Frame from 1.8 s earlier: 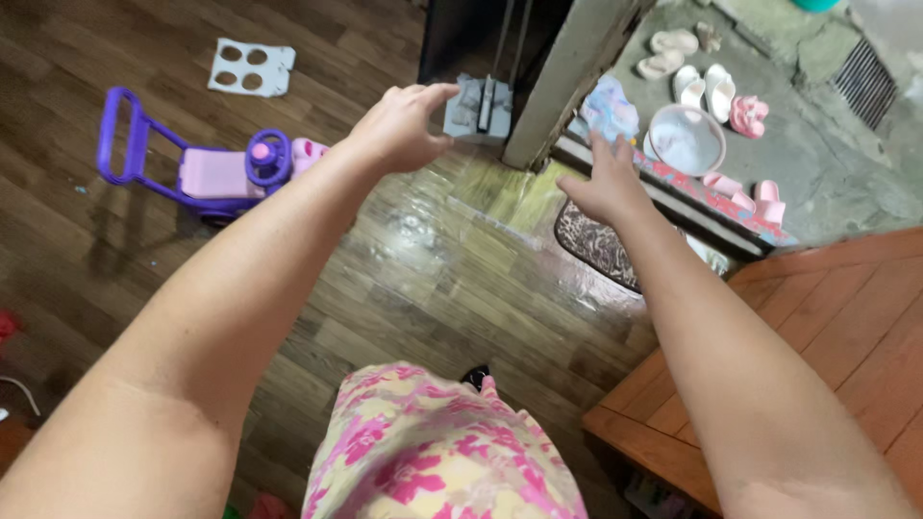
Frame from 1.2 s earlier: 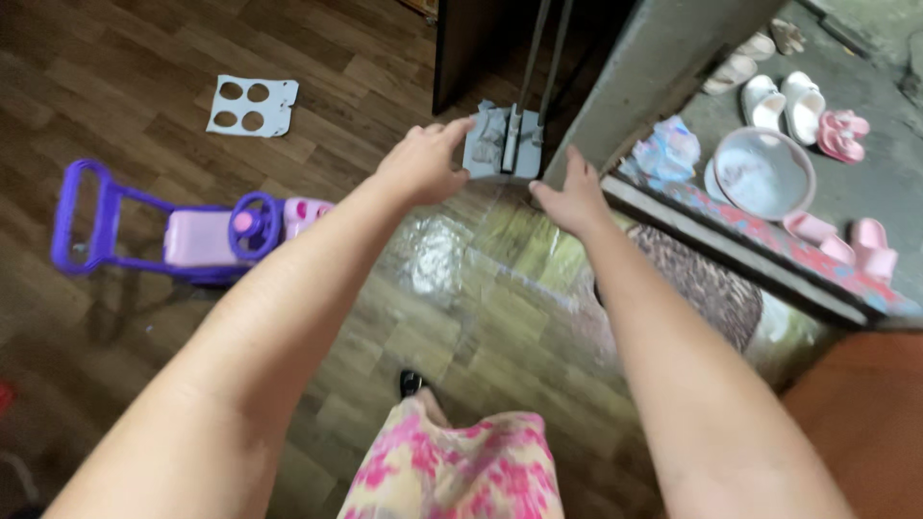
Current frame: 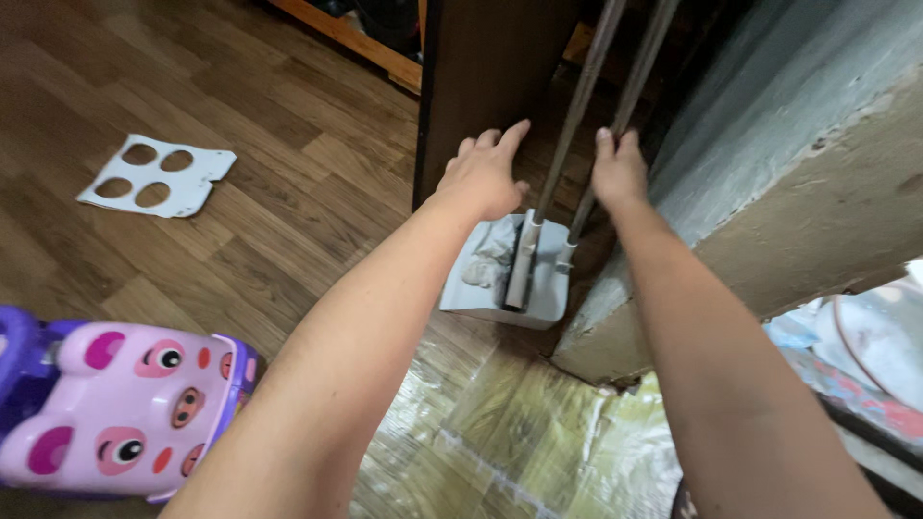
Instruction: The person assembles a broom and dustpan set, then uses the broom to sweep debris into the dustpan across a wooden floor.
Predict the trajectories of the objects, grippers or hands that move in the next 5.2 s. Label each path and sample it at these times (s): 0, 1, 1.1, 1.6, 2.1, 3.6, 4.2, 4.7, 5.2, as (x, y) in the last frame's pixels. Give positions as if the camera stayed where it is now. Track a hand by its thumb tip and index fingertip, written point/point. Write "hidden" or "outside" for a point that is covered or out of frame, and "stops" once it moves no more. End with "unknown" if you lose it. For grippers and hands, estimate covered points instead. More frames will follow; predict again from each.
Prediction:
white broom with black bristles: (522, 262) (520, 89) (510, 104) (476, 240) (434, 342) hidden hidden hidden hidden
white long-handled dustpan: (505, 274) (232, 399) (209, 435) outside outside hidden hidden hidden hidden
left hand: (524, 191)/(523, 117) (509, 127)/(491, 115) (500, 142)/(482, 135) (462, 271)/(445, 232) (388, 402)/(389, 373) unknown
right hand: (603, 130)/(617, 134) (477, 208)/(475, 219) (470, 224)/(467, 231) (471, 297)/(475, 300) (483, 310)/(499, 290) unknown

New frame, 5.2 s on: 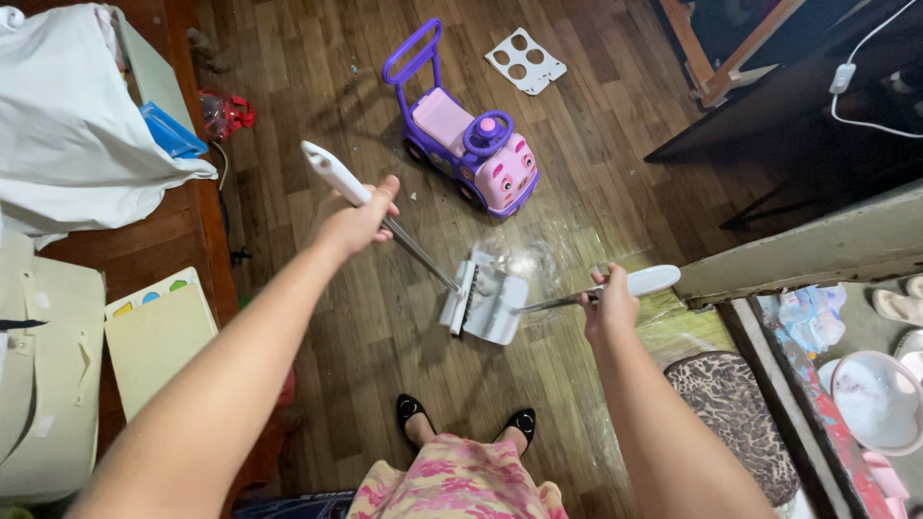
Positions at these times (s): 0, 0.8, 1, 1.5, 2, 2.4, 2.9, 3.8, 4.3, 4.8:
white broom with black bristles: (463, 296) (453, 296) (471, 302) (592, 319) (729, 323) (743, 284) (768, 276) (812, 243) (629, 281) (629, 281)
white long-handled dustpan: (490, 306) (532, 312) (545, 317) (614, 342) (699, 361) (745, 340) (770, 323) (780, 346) (794, 344) (789, 363)
left hand: (394, 179)/(392, 216) (455, 276)/(442, 280) (473, 275)/(458, 277) (640, 270)/(618, 256) (840, 270)/(812, 250) (873, 234)/(852, 218) outside/(917, 208) outside (903, 286)/(901, 248) (825, 402)/(850, 394)
right hand: (613, 266)/(604, 274) (610, 299)/(623, 293) (621, 301)/(626, 296) (833, 366)/(795, 357) (922, 397)/(908, 391) (920, 364)/outside outside outside outside (866, 378)/(872, 369)

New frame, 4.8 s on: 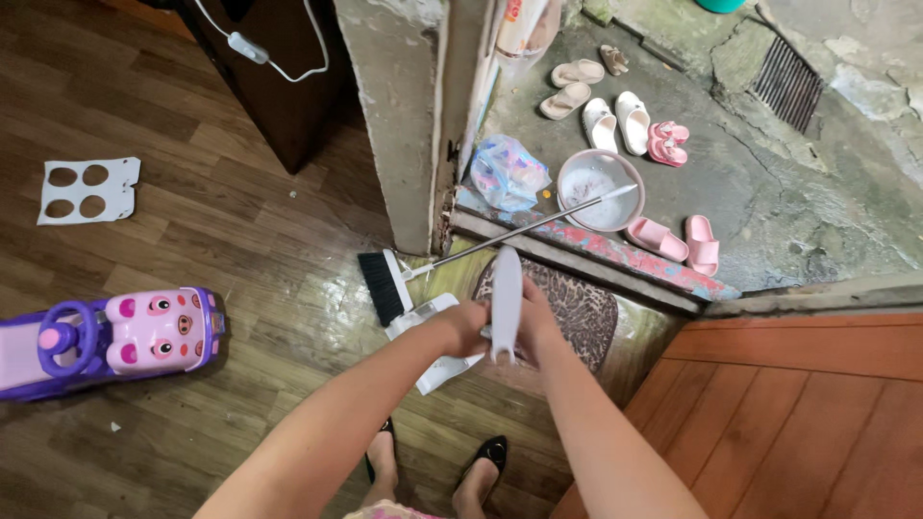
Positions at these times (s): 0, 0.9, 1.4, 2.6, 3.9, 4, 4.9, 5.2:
white long-handled dustpan: (437, 346) (528, 364) (531, 362) (514, 307) (508, 263) (507, 265) (488, 306) (482, 305)
left hand: (490, 345)/(503, 313) (569, 310)/(568, 289) (598, 294)/(612, 280) (493, 267)/(488, 263) (441, 221)/(433, 227) (437, 222)/(427, 227) (418, 232)/(413, 244) (416, 238)/(417, 257)
right hand: (494, 298)/(497, 278) (587, 315)/(594, 295) (580, 312)/(588, 301) (559, 308)/(562, 284) (486, 259)/(476, 244) (468, 269)/(456, 252) (396, 284)/(396, 280) (389, 280)/(404, 282)

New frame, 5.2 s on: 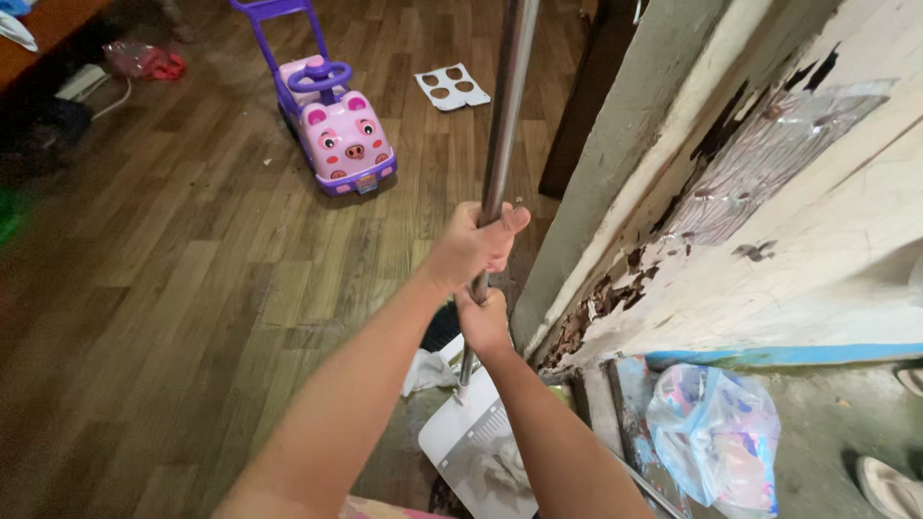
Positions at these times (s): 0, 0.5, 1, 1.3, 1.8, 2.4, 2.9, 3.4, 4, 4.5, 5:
white long-handled dustpan: (473, 447) (478, 459) (477, 468) (476, 476) (483, 458) (609, 467) (639, 471) (719, 457) (769, 477) (740, 511) (743, 509)
blue and pink plastic bag: (712, 437) (712, 437) (712, 437) (712, 437) (712, 437) (712, 437) (723, 431) (741, 442) (772, 474) (749, 481) (758, 467)
clump of dirty crumpled tissues: (506, 469) (506, 469) (506, 469) (506, 469) (502, 478) (659, 489) (704, 491) (795, 488) (826, 506) outside outside
left hand: (521, 211)/(493, 242) (523, 206)/(504, 249) (514, 229)/(492, 248) (506, 298)/(490, 306) (497, 306)/(482, 329) (505, 277)/(495, 312) (555, 293)/(540, 322) (631, 303)/(618, 328) (772, 368)/(733, 394) (827, 374)/(760, 388) (834, 364)/(772, 379)
right hand: (458, 288)/(465, 313) (459, 299)/(468, 296) (456, 302)/(461, 320) (457, 356)/(475, 336) (578, 422)/(584, 412) (678, 464)/(665, 439) (720, 456)/(726, 451) (746, 506)/(758, 469) (759, 511)/(811, 465) outside/(776, 508) (775, 497)/(806, 443)

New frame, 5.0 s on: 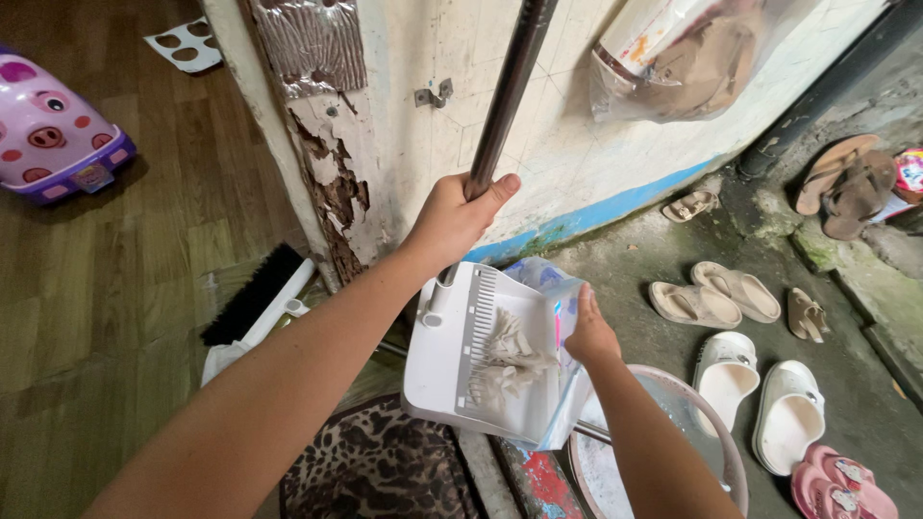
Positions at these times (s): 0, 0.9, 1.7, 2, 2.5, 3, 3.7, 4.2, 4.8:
white broom with black bristles: (265, 298) (265, 298) (265, 298) (265, 298) (265, 298) (265, 298) (265, 298) (265, 298) (240, 302)
white long-handled dustpan: (483, 353) (504, 334) (443, 349) (322, 405) (160, 455) (212, 422) (248, 411) (236, 404) (236, 404)
blue and pink plastic bag: (562, 320) (566, 326) (547, 321) (499, 352) stops
clump of dirty crumpled tissues: (506, 362) (537, 347) hidden hidden hidden hidden hidden hidden hidden
left hand: (515, 179)/(478, 217) (658, 203)/(612, 224) (528, 121)/(490, 165) (358, 172)/(336, 214) (112, 291)/(104, 333) (135, 313)/(136, 350) (174, 376)/(150, 390) (365, 374)/(357, 351) (384, 397)/(378, 374)
right hand: (577, 339)/(589, 283) (565, 338)/(572, 298) (546, 321)/(566, 290) (458, 317)/(462, 289) (335, 363)/(335, 332) (332, 362)/(333, 332) (314, 371)/(319, 330) (443, 387)/(452, 342) (488, 431)/(488, 411)

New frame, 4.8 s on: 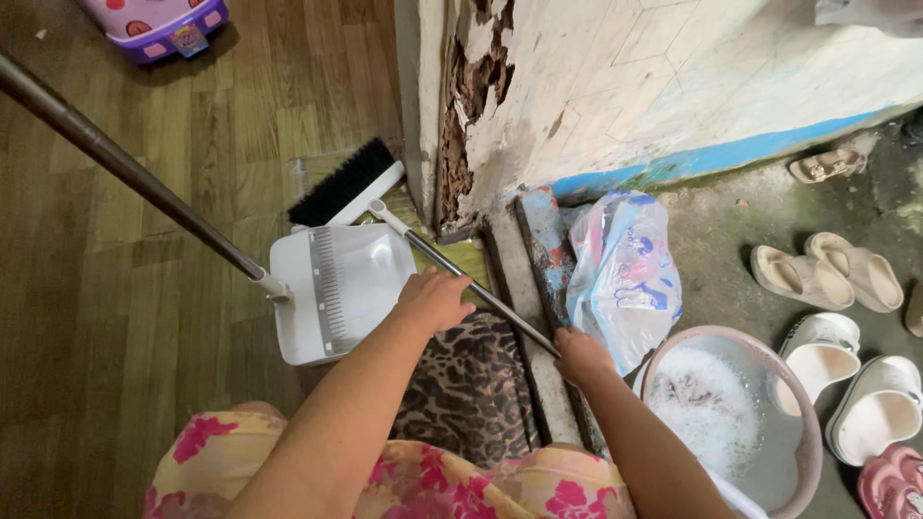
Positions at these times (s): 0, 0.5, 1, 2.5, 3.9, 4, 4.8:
white broom with black bristles: (350, 187) (333, 186) (315, 177) (194, 61) hidden hidden outside
white long-handled dustpan: (340, 291) (340, 291) (340, 291) (340, 291) (82, 223) (50, 215) outside
left hand: (471, 309)/(465, 286) (517, 275)/(526, 231) (470, 112)/(475, 101) outside unknown
right hand: (558, 360)/(560, 342) (571, 262)/(574, 244) (505, 141)/(478, 112) unknown

